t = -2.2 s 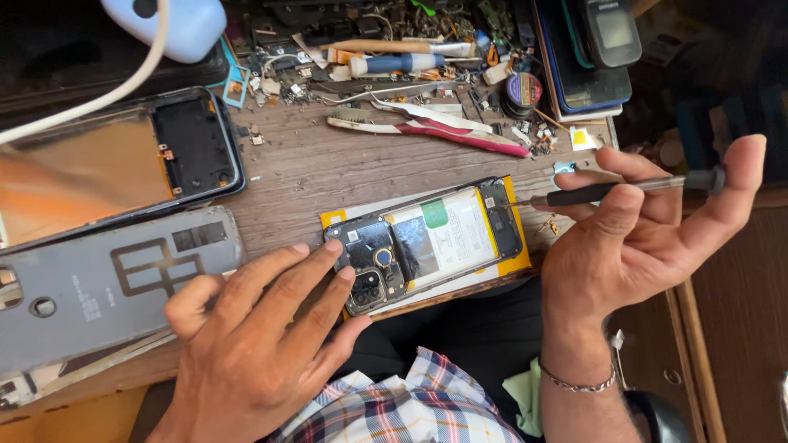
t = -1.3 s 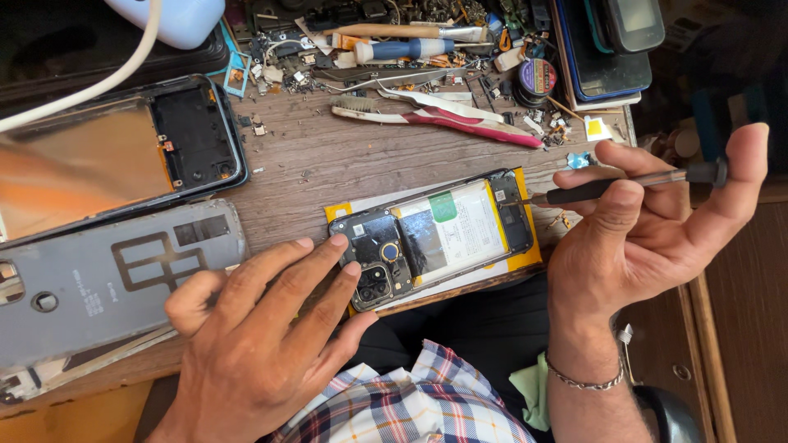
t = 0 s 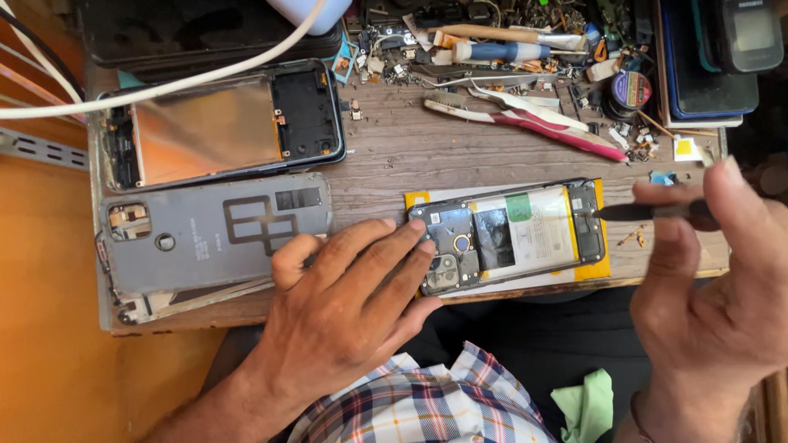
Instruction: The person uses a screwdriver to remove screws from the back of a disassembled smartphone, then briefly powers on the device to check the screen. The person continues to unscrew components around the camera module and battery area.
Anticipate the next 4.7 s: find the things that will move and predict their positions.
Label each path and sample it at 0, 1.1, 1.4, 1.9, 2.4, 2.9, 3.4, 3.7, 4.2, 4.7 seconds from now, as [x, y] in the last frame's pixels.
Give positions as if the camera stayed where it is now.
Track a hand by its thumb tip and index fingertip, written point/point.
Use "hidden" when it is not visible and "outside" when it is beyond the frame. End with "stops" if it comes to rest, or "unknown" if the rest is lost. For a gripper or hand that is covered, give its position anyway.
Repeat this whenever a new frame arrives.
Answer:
black precision screwdriver: [667, 213] [675, 210] [675, 198] [679, 210] [674, 208] [671, 210] [432, 162] [406, 165] [430, 151] [651, 209]
left hand: [435, 307]/[425, 250] [433, 309]/[411, 221] [433, 308]/[414, 221] [435, 307]/[417, 219] [433, 306]/[420, 219] [431, 307]/[420, 220] [433, 317]/[425, 258] [429, 323]/[420, 269] [426, 316]/[424, 258] [422, 300]/[423, 247]
right hand: [648, 234]/[735, 200] [638, 220]/[736, 176] [620, 213]/[699, 183] [638, 226]/[744, 189] [636, 225]/[750, 192] [638, 218]/[732, 204] [437, 177]/[411, 154] [416, 175]/[389, 162] [439, 166]/[444, 130] [609, 206]/[622, 197]

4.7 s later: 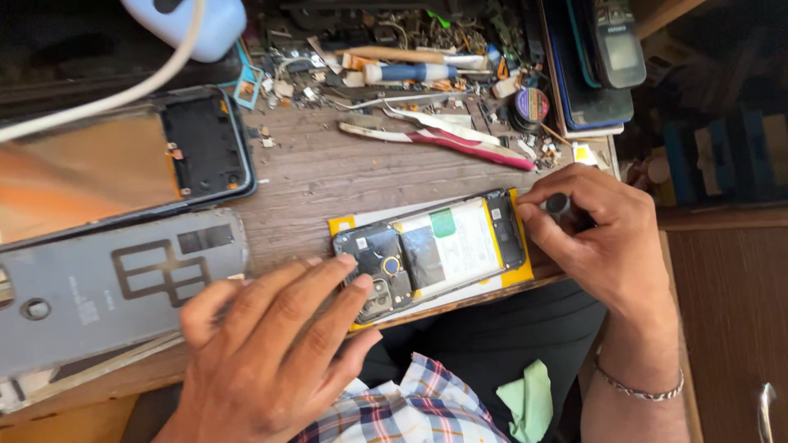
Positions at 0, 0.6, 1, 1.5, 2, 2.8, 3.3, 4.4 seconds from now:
black precision screwdriver: [560, 207] [541, 230] [678, 187] [641, 229] [636, 231] [629, 231] [622, 213] [592, 193]
right hand: [526, 209]/[535, 199] [549, 234]/[520, 206] [642, 204]/[646, 164] [638, 228]/[721, 213] [620, 232]/[692, 221] [616, 230]/[686, 222] [592, 210]/[681, 189] [561, 198]/[654, 137]

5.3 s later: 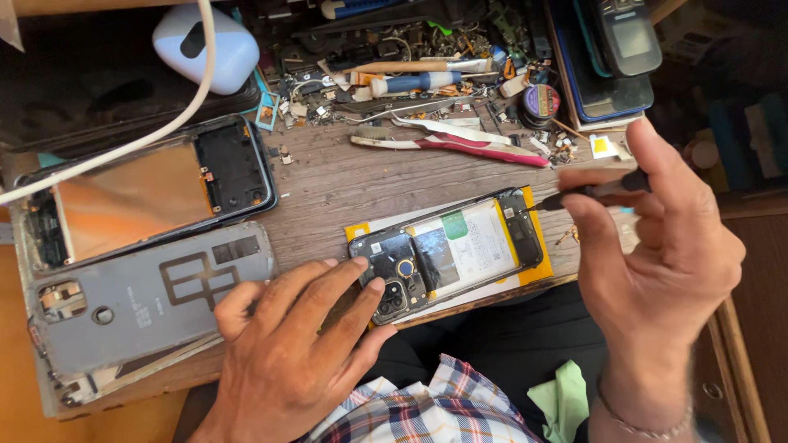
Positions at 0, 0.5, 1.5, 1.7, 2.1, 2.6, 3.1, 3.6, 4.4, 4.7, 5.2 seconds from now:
black precision screwdriver: [592, 192] [578, 191] [344, 207] [411, 202] [553, 192] [548, 208] [578, 209] [551, 219] [607, 163] [591, 172] [616, 173]
left hand: [387, 335]/[374, 288] [385, 332]/[372, 288] [379, 335]/[363, 288] [377, 332]/[363, 284] [373, 325]/[359, 280] [378, 319]/[366, 279] [376, 323]/[365, 279] [378, 315]/[366, 271] [389, 334]/[310, 238] [386, 330]/[308, 240] [392, 324]/[310, 226]
right hand: [564, 194]/[650, 125] [559, 191]/[619, 141] [355, 207]/[321, 197] [368, 190]/[338, 181] [550, 182]/[532, 164] [522, 187]/[527, 178] [532, 193]/[526, 172] [557, 205]/[522, 179] [649, 165]/[620, 148] [619, 173]/[613, 135] [629, 184]/[724, 143]

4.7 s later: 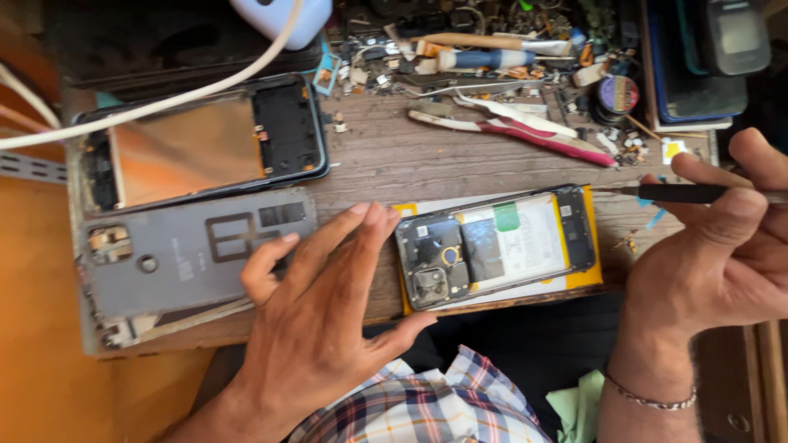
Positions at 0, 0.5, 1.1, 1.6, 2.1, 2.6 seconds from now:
black precision screwdriver: [696, 193] [725, 199] [714, 202] [699, 166] [708, 189] [702, 193]
left hand: [426, 319]/[371, 213] [433, 314]/[376, 198] [434, 315]/[379, 199] [434, 313]/[383, 200] stops
right hand: [737, 201]/[733, 155] [741, 215]/outside [688, 198]/outside [661, 155]/outside [672, 174]/outside [655, 181]/[787, 138]

